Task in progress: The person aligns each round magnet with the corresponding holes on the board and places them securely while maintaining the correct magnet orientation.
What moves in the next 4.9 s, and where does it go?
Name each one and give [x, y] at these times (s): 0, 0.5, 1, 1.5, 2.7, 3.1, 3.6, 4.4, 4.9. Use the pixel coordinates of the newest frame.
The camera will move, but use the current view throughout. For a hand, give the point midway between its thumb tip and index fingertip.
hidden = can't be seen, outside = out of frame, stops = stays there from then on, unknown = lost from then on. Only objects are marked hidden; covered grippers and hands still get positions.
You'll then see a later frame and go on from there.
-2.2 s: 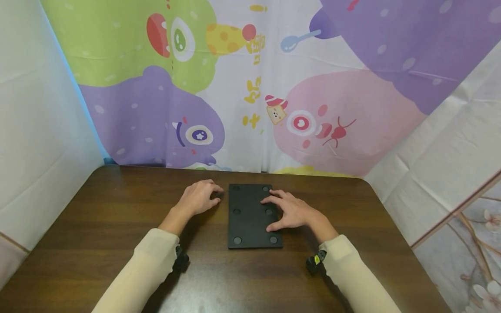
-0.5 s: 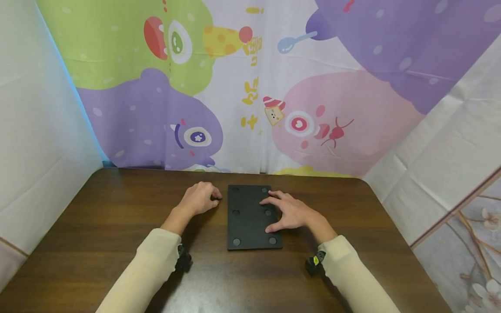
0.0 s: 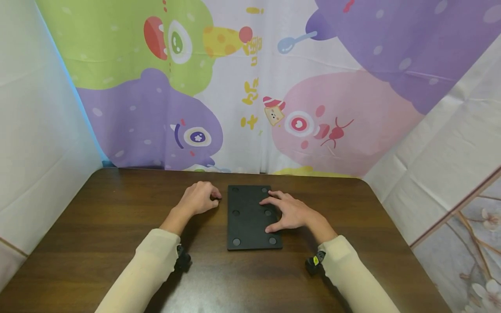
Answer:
round dark gray magnet: [214, 198] [214, 199] [215, 199] [216, 200] [225, 204] [228, 206] [232, 206] [235, 210] [236, 212]
left hand: [218, 198] [219, 199] [219, 200] [220, 201] [227, 204] [230, 205] [233, 206] [235, 208] [236, 211]

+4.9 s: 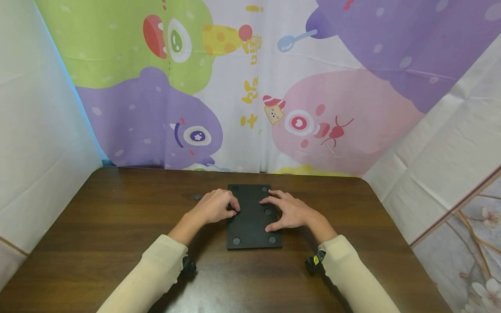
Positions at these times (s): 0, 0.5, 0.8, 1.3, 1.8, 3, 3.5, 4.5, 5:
left hand: [236, 210] [236, 211] [236, 211] [236, 210] [236, 205] [226, 200] [219, 198] [207, 196] [203, 195]

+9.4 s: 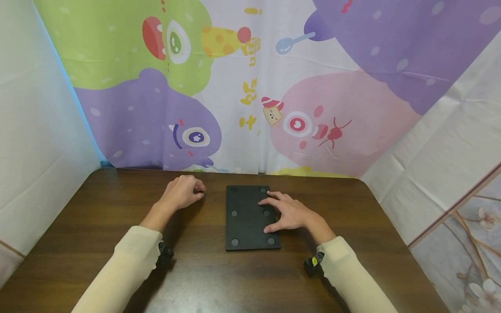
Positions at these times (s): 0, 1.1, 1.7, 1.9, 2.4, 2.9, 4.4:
round dark gray magnet: [200, 191] [207, 189] [213, 189] [214, 189] [221, 188] [225, 188] [234, 189]
left hand: [204, 191] [211, 189] [216, 189] [217, 189] [223, 188] [227, 188] [236, 188]

